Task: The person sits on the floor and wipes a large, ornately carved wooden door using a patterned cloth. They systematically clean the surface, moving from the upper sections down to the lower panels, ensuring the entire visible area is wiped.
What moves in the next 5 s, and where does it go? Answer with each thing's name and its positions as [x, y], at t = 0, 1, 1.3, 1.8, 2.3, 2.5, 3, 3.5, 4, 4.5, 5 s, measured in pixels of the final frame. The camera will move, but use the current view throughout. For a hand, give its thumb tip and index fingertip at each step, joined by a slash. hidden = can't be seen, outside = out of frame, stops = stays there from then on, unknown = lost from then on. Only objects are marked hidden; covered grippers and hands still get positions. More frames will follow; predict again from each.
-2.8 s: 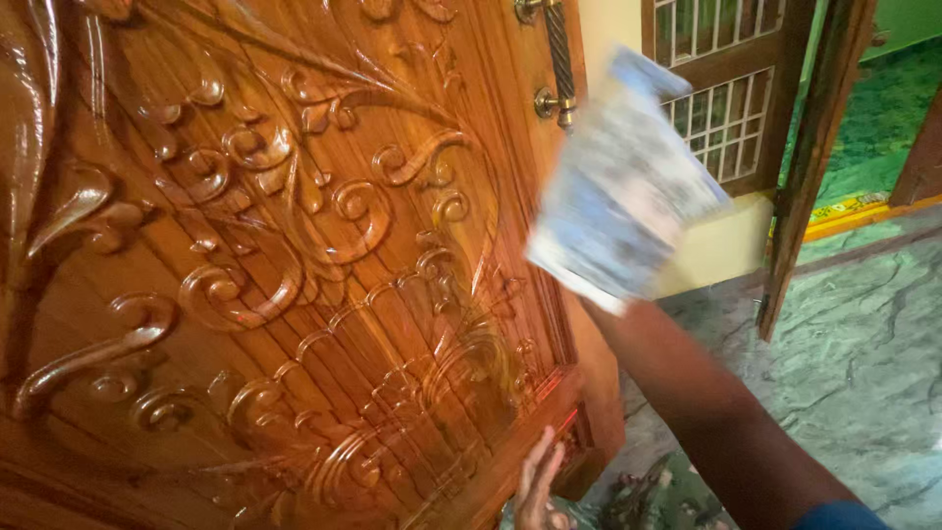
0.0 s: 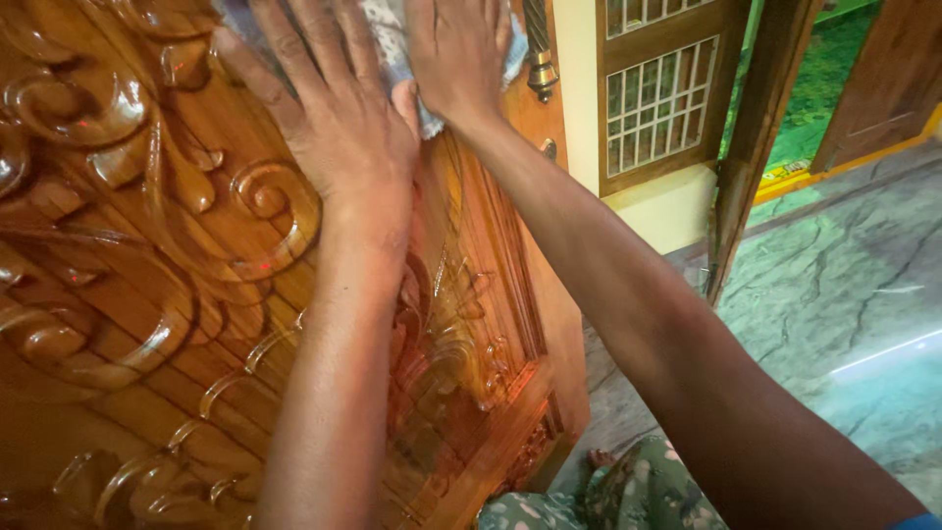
blue patterned cloth: [386, 44] [444, 166] [466, 169] [493, 180] [494, 221] [504, 228] [495, 281] [491, 314] [504, 347] [504, 351] [553, 354]
left hand: [404, 80]/outside [449, 219]/[412, 159] [456, 217]/[430, 166] [484, 224]/[471, 174] [483, 265]/[473, 220] [490, 276]/[483, 233] [495, 324]/[478, 277] [483, 357]/[471, 312] [486, 391]/[487, 351] [497, 408]/[488, 372] [574, 448]/[555, 411]

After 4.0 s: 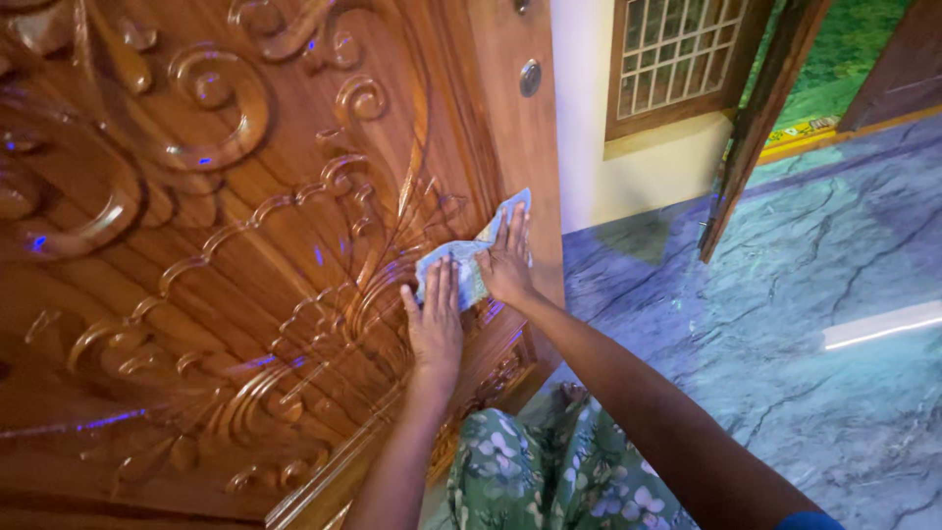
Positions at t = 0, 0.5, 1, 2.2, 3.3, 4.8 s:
blue patterned cloth: [469, 262] [470, 267] [518, 276] [450, 393] [545, 469] [284, 202]
left hand: [444, 302]/[451, 262] [454, 320]/[450, 284] [518, 363]/[506, 327] [398, 407]/[419, 365] [468, 429]/[463, 411] [180, 227]/[129, 229]
right hand: [477, 250]/[510, 209] [478, 252]/[506, 217] [535, 256]/[516, 251] [516, 411]/[492, 357] [526, 415]/[521, 406] [341, 196]/[342, 142]

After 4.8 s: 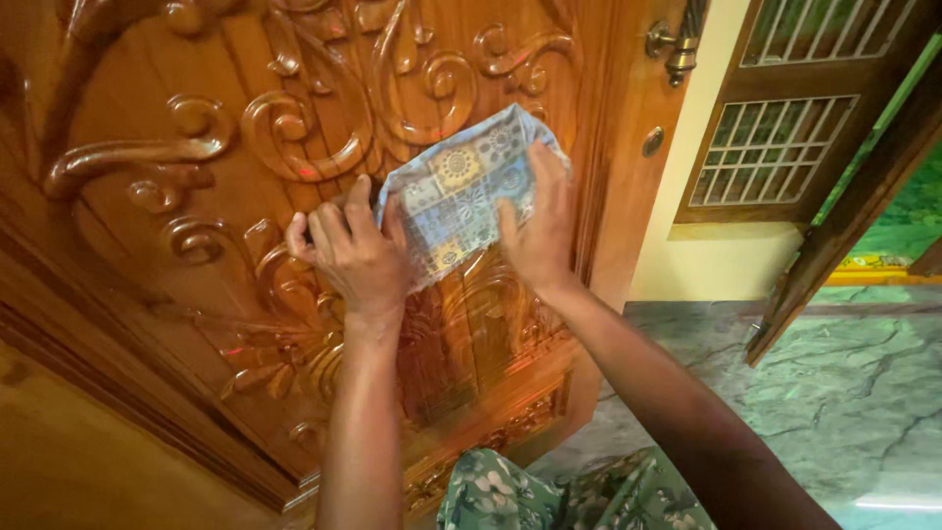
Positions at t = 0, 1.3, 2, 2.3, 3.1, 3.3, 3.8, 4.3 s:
blue patterned cloth: [465, 191] [458, 192] [466, 258] [471, 285] [495, 336] [490, 345] [474, 342] [462, 328]
left hand: [392, 188]/[360, 179] [499, 214]/[452, 159] [506, 285]/[454, 244] [507, 306]/[458, 271] [526, 360]/[498, 326] [521, 369]/[495, 338] [496, 367]/[449, 344] [482, 351]/[418, 334]
right hand: [499, 201]/[522, 156] [458, 203]/[468, 150] [471, 280]/[462, 244] [475, 304]/[465, 271] [505, 361]/[500, 323] [502, 371]/[498, 334] [478, 370]/[475, 330] [458, 356]/[453, 315]

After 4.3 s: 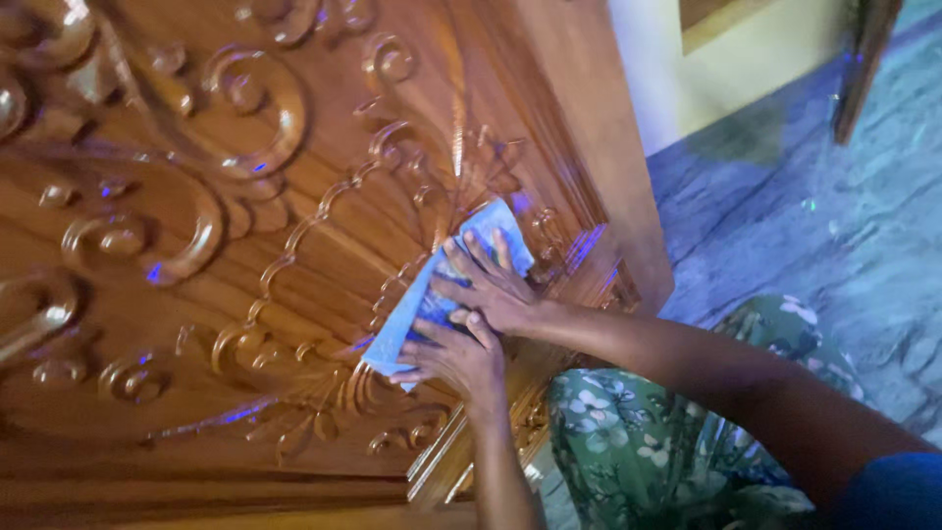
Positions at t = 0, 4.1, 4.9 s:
blue patterned cloth: [445, 291] [171, 61] [422, 256]
left hand: [471, 309]/[400, 320] [230, 41]/[3, 4] [465, 275]/[380, 264]
right hand: [456, 317]/[432, 282] [219, 98]/outside [430, 279]/[390, 244]

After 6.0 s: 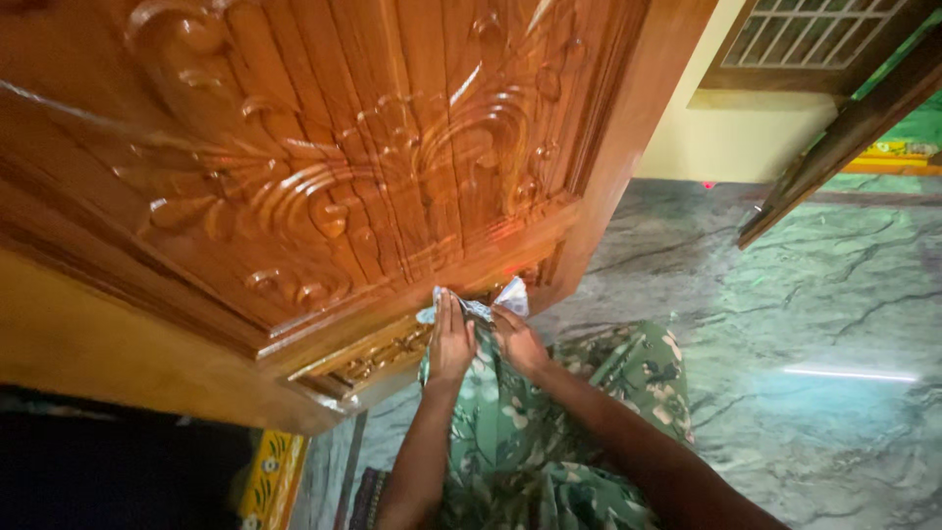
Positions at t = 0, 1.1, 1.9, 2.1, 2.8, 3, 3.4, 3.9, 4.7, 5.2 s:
blue patterned cloth: [475, 308] [510, 313] [480, 307] [470, 289] [418, 56] [354, 65] [353, 52] outside [408, 13] [405, 115]
left hand: [471, 321]/[451, 296] [496, 326]/[482, 291] [406, 278]/[404, 276] [382, 275]/[375, 275] [334, 115]/[267, 86] [406, 20]/outside [402, 33]/outside outside [435, 33]/outside [434, 133]/[389, 104]
right hand: [493, 334]/[491, 311] [531, 318]/[530, 316] [544, 303]/[546, 300] [553, 260]/[553, 256] [524, 64]/outside [466, 20]/outside [423, 104]/[426, 10] outside [434, 56]/outside [435, 145]/[431, 91]

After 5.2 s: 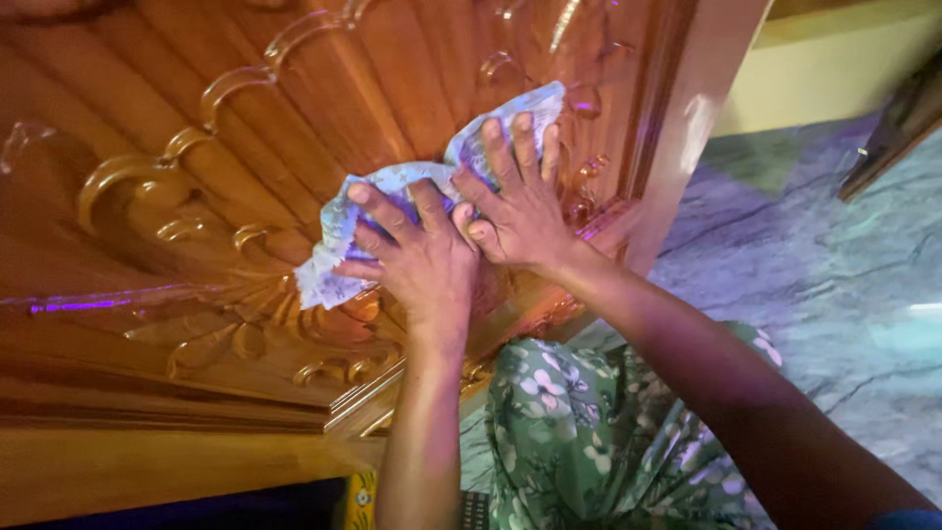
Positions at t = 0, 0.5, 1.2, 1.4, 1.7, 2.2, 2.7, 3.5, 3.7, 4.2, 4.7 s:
blue patterned cloth: [430, 196] [471, 251] [483, 274] [472, 260] [452, 224] [393, 205] [423, 228] [434, 283] [436, 287] [442, 286] [449, 282]
left hand: [464, 203]/[410, 187] [499, 269]/[469, 244] [502, 299]/[478, 270] [491, 276]/[465, 249] [471, 217]/[437, 186] [398, 205]/[332, 187] [428, 246]/[395, 242] [449, 285]/[428, 279] [455, 281]/[430, 282] [461, 280]/[443, 275] [467, 279]/[447, 275]
right hand: [468, 223]/[454, 168] [504, 282]/[496, 244] [506, 312]/[498, 265] [494, 295]/[495, 242] [484, 288]/[485, 223] [397, 273]/[350, 189] [430, 273]/[387, 235] [458, 317]/[446, 274] [476, 323]/[460, 283] [477, 320]/[466, 277] [481, 319]/[472, 276]

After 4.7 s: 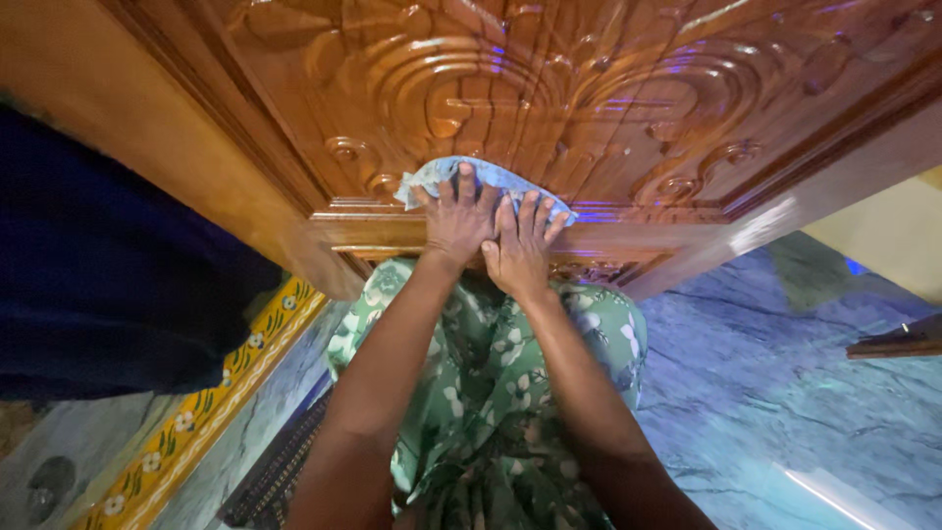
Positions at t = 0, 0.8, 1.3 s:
blue patterned cloth: [486, 188] [495, 234] [496, 235]
left hand: [500, 200]/[489, 182] [487, 260]/[487, 235] [490, 267]/[490, 236]
right hand: [484, 240]/[509, 199] [480, 263]/[500, 227] [484, 264]/[505, 228]

